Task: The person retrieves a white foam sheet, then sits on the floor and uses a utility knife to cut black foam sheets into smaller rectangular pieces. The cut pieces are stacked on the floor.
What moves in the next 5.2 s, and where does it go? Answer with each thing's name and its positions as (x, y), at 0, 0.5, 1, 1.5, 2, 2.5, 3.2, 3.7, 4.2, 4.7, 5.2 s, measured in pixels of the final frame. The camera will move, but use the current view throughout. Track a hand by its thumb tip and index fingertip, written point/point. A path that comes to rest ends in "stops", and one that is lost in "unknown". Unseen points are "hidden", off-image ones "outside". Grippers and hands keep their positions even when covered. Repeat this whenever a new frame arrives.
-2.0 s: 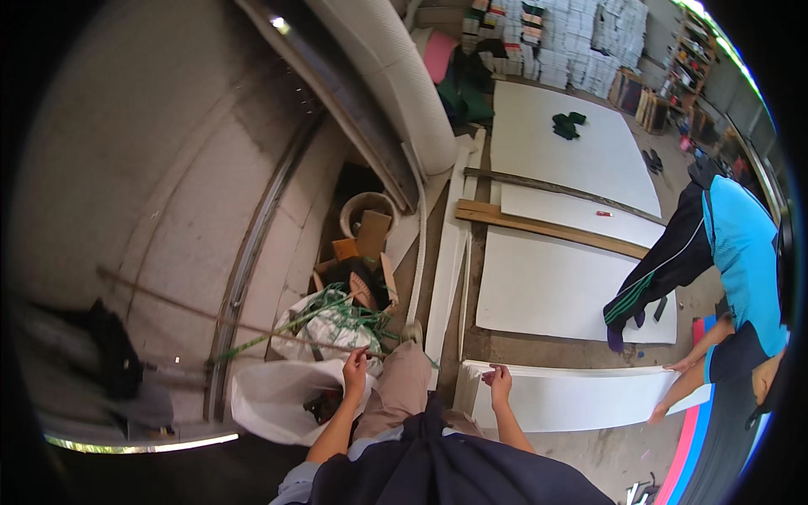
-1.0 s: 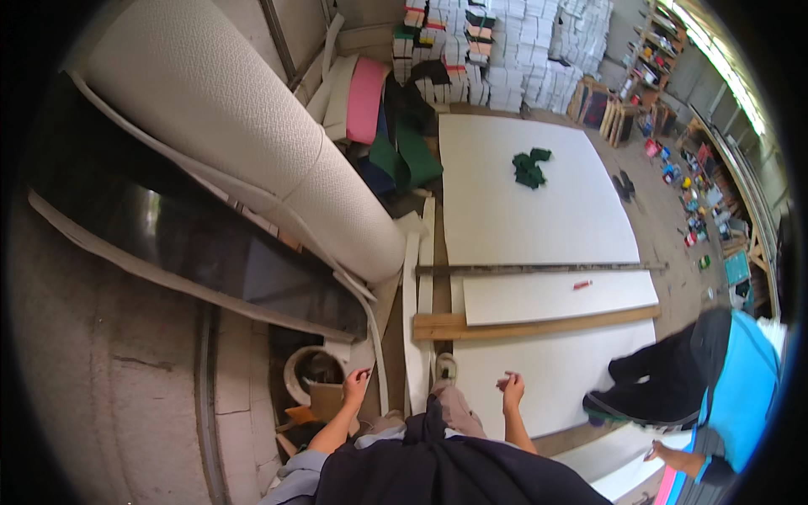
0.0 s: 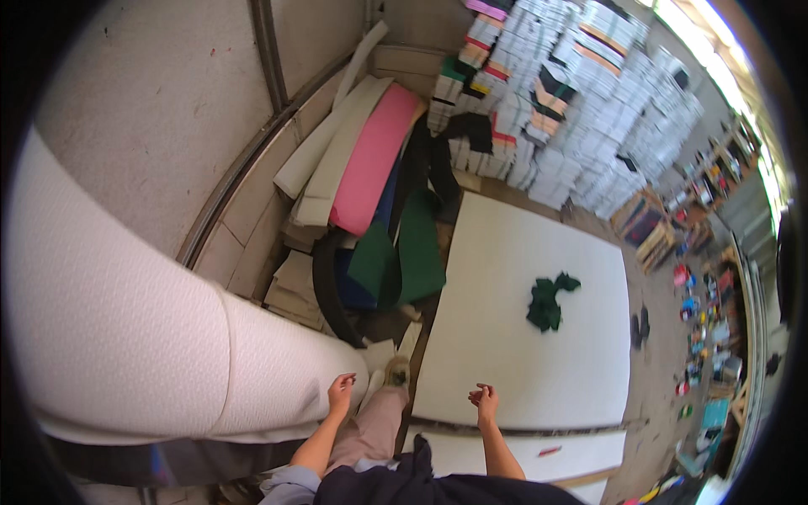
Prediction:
long white foam strip: (341, 149) (341, 149) (341, 149) (336, 161) (345, 165) (358, 159) (369, 198) (329, 218) (318, 242) (332, 408) outside
long white foam strip: hidden hidden hidden (339, 163) (345, 159) (360, 156) (367, 190) (328, 204) (312, 223) (331, 413) outside
left hand: (351, 377)/(353, 373) (340, 301)/(344, 297) (335, 255)/(332, 261) (319, 219)/(316, 231) (342, 212)/(335, 218) (307, 198)/(312, 210) (354, 249)/(339, 256) (310, 210)/(300, 229) (292, 264)/(288, 281) (286, 451)/(289, 462) outside
right hand: (486, 385)/(478, 385) (463, 247)/(455, 251) (402, 195)/(396, 201) (355, 186)/(360, 195) (348, 166)/(351, 169) (363, 172)/(366, 174) (379, 170)/(374, 182) (340, 190)/(338, 187) (293, 167)/(278, 165) (294, 355)/(270, 351) outside/(253, 489)

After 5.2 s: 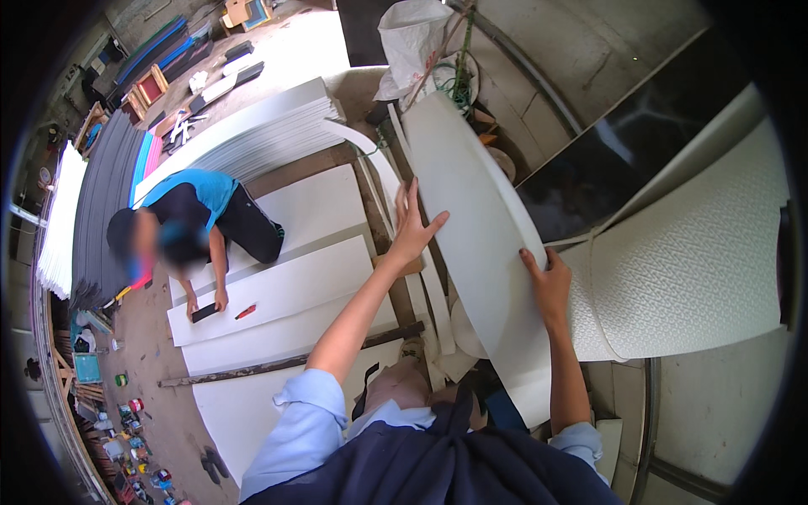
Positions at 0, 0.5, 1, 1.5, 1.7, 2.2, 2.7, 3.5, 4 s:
long white foam strip: (480, 246) (467, 185) (452, 149) (416, 99) (394, 79) (347, 32) (331, 16) (292, 5) (262, 10)
long white foam strip: (480, 246) (466, 182) (450, 143) (413, 93) (392, 74) (348, 27) (331, 12) (293, 2) (262, 7)
left hand: (450, 215)/(417, 177) (449, 173)/(433, 160) (431, 129)/(419, 130) (395, 84)/(389, 83) (373, 66)/(368, 70) (329, 24)/(324, 29) (312, 10)/(310, 18) (276, 1)/(276, 7) (246, 7)/(250, 15)
right hand: (522, 250)/(543, 250) (490, 169)/(501, 182) (470, 118)/(482, 133) (427, 70)/(439, 79) (396, 47)/(409, 58) (349, 7)/(365, 13) outside outside outside

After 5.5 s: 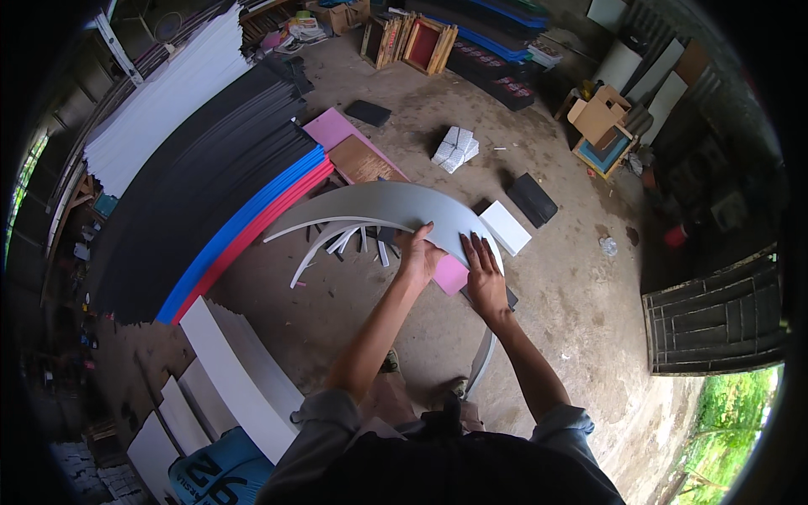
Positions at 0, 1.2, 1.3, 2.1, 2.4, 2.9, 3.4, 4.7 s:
long white foam strip: (436, 217) (358, 272) (364, 272) (386, 268) stops
long white foam strip: (429, 227) (363, 267) (368, 270) (389, 263) stops
left hand: (428, 218)/(423, 211) (340, 240)/(344, 227) (347, 240)/(351, 229) (382, 245)/(389, 223) (386, 247)/(388, 222) (440, 275)/(445, 250) (506, 313)/(498, 293) (525, 247)/(514, 245)
right hand: (480, 270)/(467, 235) (391, 286)/(399, 281) (393, 285)/(405, 285) (416, 269)/(422, 259) (407, 271)/(411, 265) (502, 338)/(503, 334) (545, 419)/(548, 419) (587, 194)/(584, 194)

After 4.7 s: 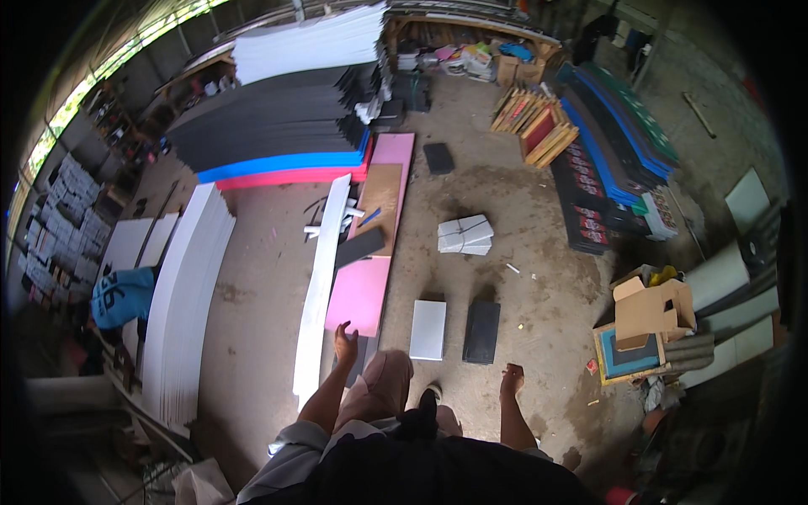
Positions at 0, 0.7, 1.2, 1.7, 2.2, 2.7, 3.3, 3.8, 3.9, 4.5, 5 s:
long white foam strip: (321, 278) (321, 278) (321, 278) (321, 278) (321, 278) (321, 278) (325, 266) (323, 268) (323, 267) (344, 253) (340, 219)
left hand: (356, 332)/(347, 320) (374, 249)/(376, 257) (356, 167)/(366, 172) (360, 210)/(362, 209) (379, 232)/(377, 231) (356, 258)/(355, 260) (329, 271)/(330, 281) (326, 275)/(331, 287) (326, 273)/(328, 284) (334, 273)/(333, 277) (333, 249)/(331, 250)
right hand: (510, 366)/(508, 363) (499, 265)/(497, 263) (429, 138)/(425, 138) (385, 139)/(384, 141) (388, 142)/(386, 145) (358, 191)/(359, 194) (341, 243)/(331, 241) (338, 246)/(329, 244) (337, 245)/(329, 243) (358, 230)/(355, 229) (368, 187)/(364, 186)

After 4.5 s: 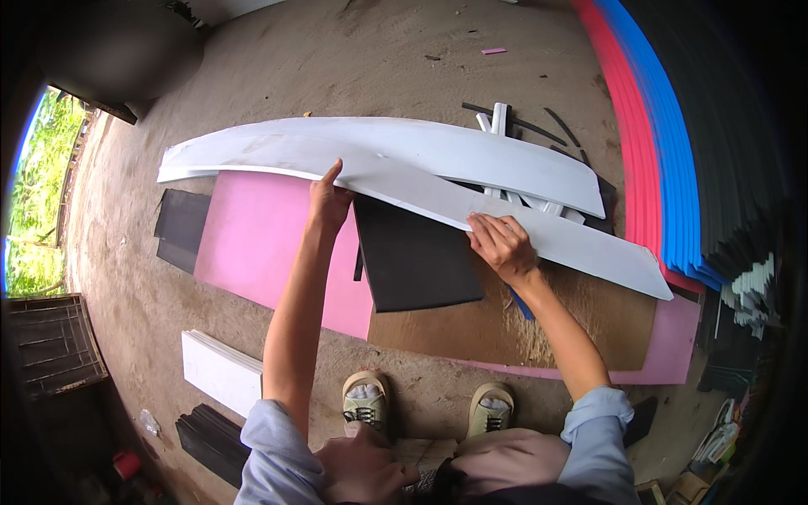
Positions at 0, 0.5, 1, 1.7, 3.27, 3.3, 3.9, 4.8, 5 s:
long white foam strip: (417, 189) (491, 164) (660, 229) (609, 276) (602, 313) (602, 313) (602, 313) (610, 316) (610, 323)
black foam rectangle: (414, 255) (414, 255) (414, 255) (414, 255) (414, 255) (414, 255) (362, 223) (519, 306) (529, 319)
blue utility knife: (521, 304) (521, 304) (521, 304) hidden (502, 265) (499, 264) (537, 259) (601, 319) (604, 322)
left hand: (341, 161)/(342, 162) (312, 131)/(328, 131) (620, 254)/(614, 240) (431, 261)/(430, 258) (377, 321)/(354, 301) (388, 323)/(362, 304) (309, 255)/(292, 240) (450, 284)/(442, 258) (460, 287)/(452, 273)
right hand: (475, 231)/(477, 220) (620, 292)/(629, 278) (717, 321)/(695, 285) (694, 329)/(706, 331) (499, 267)/(507, 258) (501, 264)/(512, 254) (534, 257)/(537, 247) (593, 321)/(601, 314) (598, 320)/(605, 315)

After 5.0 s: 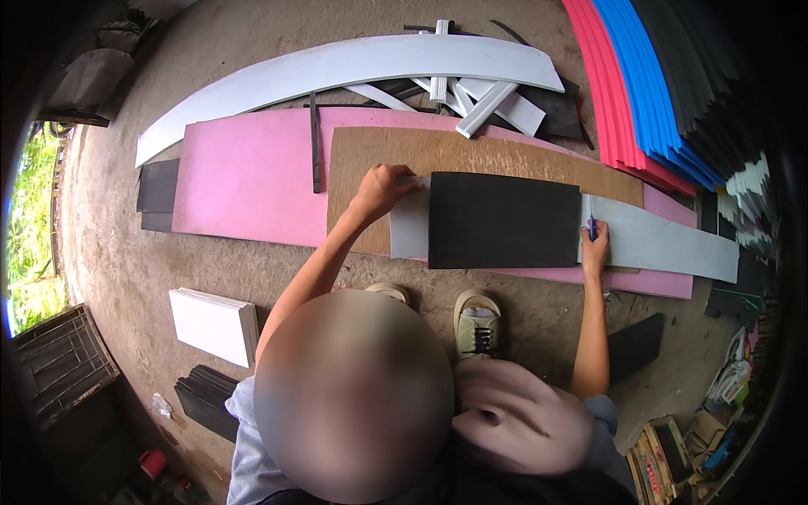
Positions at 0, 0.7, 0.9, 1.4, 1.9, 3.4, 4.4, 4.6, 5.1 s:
long white foam strip: (600, 229) (561, 188) stops
black foam rectangle: (505, 221) (442, 175) (443, 173) (427, 173) (424, 173) (431, 168) stops
blue utility knife: (592, 227) (535, 171) (532, 169) (515, 170) (514, 168) (518, 159) (590, 218) (546, 194) (519, 148)
left hand: (419, 185)/(411, 174) (338, 168)/(326, 148) (340, 174)/(333, 152) (347, 184)/(342, 156) (359, 218)/(349, 173) (341, 211)/(349, 175) (418, 194)/(411, 153) (476, 185)/(474, 148) (488, 184)/(488, 147)
right hand: (586, 226)/(592, 220) (533, 171)/(538, 173) (530, 172)/(540, 170) (518, 176)/(528, 170) (518, 175)/(528, 170) (503, 172)/(511, 168) (561, 162)/(569, 153) (527, 174)/(533, 177) (503, 163)/(510, 167)

